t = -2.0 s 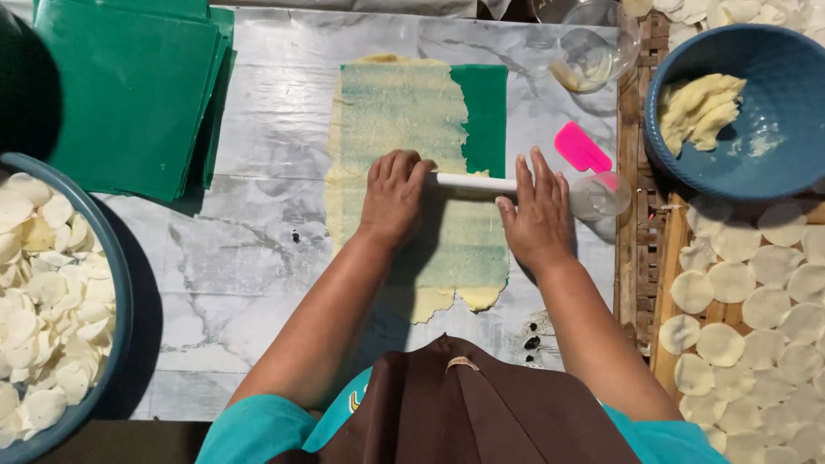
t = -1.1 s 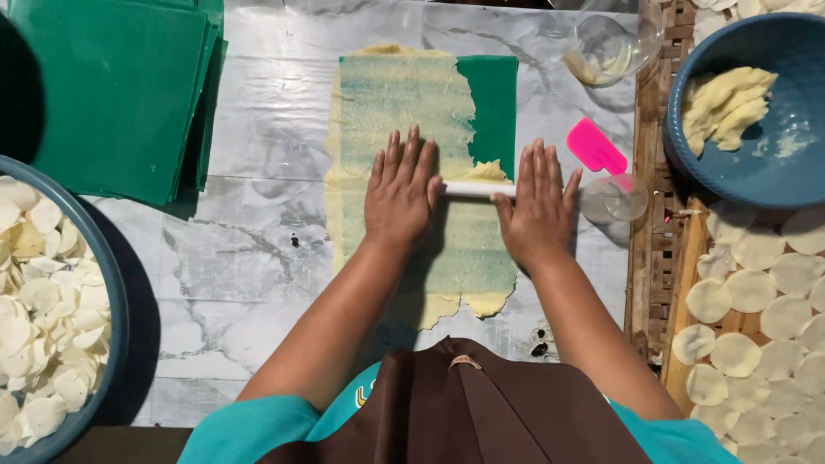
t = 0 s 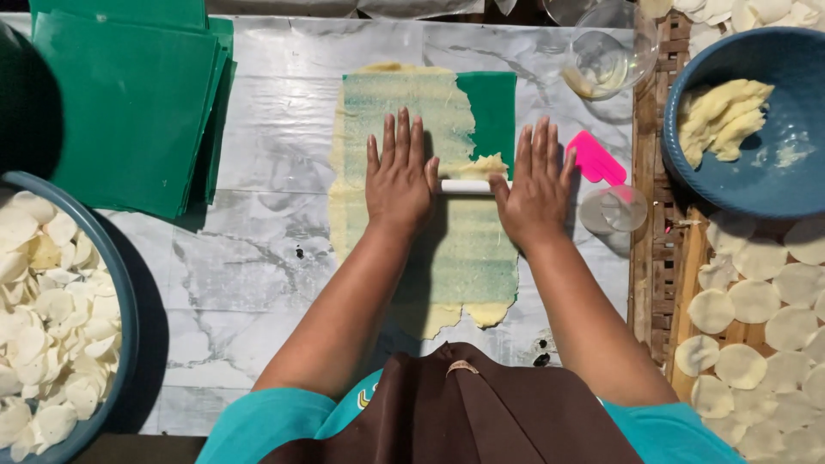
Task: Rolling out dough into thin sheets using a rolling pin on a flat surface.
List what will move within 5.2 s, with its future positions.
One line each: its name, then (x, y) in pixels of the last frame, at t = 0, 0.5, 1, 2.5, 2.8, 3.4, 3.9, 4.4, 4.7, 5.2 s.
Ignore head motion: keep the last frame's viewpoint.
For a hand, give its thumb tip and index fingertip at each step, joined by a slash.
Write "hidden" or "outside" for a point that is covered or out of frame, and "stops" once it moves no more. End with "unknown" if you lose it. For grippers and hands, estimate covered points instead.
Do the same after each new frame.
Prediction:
white rolling pin: (469, 187) (475, 212) (473, 169) (469, 159) (468, 195) (467, 159) (465, 179) (464, 153) (465, 165) (464, 133)
left hand: (438, 158)/(419, 119) (440, 220)/(421, 177) (448, 129)/(434, 85) (448, 148)/(441, 115) (425, 199)/(431, 182) (430, 113)/(414, 69) (427, 160)/(414, 120) (429, 99)/(409, 55) (438, 157)/(421, 119) (440, 86)/(419, 43)
right hand: (488, 175)/(527, 129) (486, 236)/(525, 189) (496, 151)/(505, 110) (490, 158)/(513, 117) (495, 223)/(512, 182) (487, 128)/(515, 83) (490, 175)/(519, 134) (489, 119)/(515, 76) (481, 166)/(510, 124) (477, 93)/(513, 49)

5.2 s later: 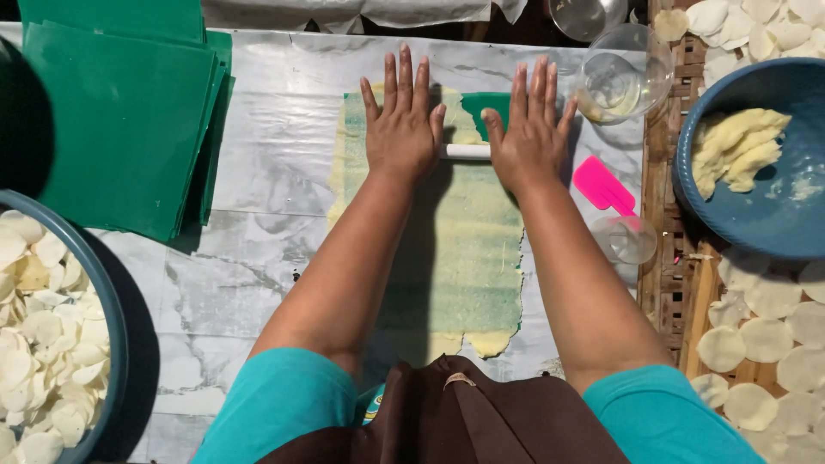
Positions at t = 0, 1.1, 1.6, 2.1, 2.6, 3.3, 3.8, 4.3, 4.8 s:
white rolling pin: (469, 152) (463, 226) (465, 225) (468, 282) (470, 295) (474, 302) (477, 304) (474, 284) (483, 152)
small scrap of yellow dough: (489, 343) (489, 343) (489, 343) (489, 343) (498, 383) (548, 245) (504, 147) (501, 137) (501, 137)
left hand: (446, 104)/(425, 61) (422, 207)/(411, 166) (432, 180)/(411, 138) (431, 295)/(433, 256) (429, 303)/(436, 268) (426, 314)/(441, 287) (421, 309)/(435, 292) (421, 288)/(434, 270) (443, 139)/(442, 114)
right hand: (483, 112)/(521, 68) (491, 214)/(517, 176) (494, 188)/(515, 148) (493, 330)/(502, 298) (502, 348)/(497, 340) (565, 233)/(553, 217) (507, 155)/(512, 146) (509, 296)/(502, 267) (497, 160)/(524, 118)

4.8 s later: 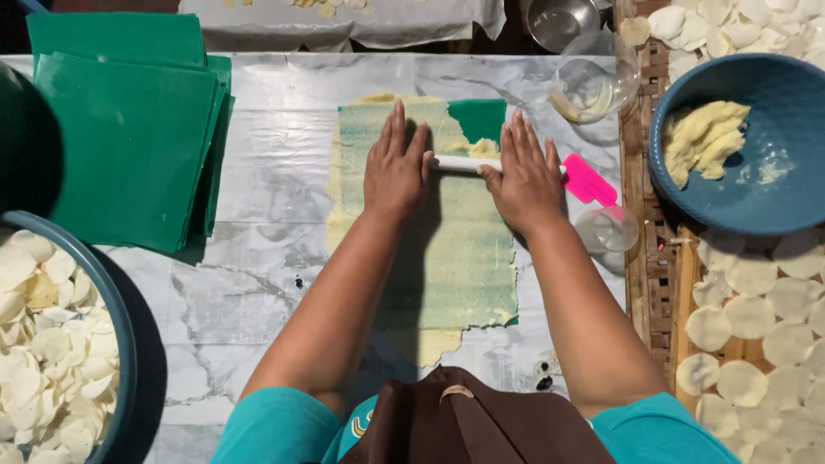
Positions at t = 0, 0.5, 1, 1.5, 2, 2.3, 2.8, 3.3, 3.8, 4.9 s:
white rolling pin: (467, 165) (467, 192) (460, 155) (463, 170) (454, 144) (453, 135) (458, 102) (458, 118) (453, 122) (436, 202)
left hand: (428, 154)/(426, 131) (428, 191)/(422, 159) (424, 144)/(419, 115) (416, 171)/(417, 136) (415, 133)/(401, 105) (416, 115)/(400, 80) (423, 67)/(403, 36) (431, 123)/(426, 110) (428, 103)/(410, 68) (420, 201)/(415, 197)
right hand: (481, 171)/(504, 131) (488, 209)/(497, 174) (471, 151)/(488, 112) (494, 183)/(504, 147) (467, 148)/(487, 104) (465, 135)/(497, 90) (469, 81)/(500, 43) (494, 141)/(492, 101) (467, 107)/(491, 67) (462, 208)/(469, 166)

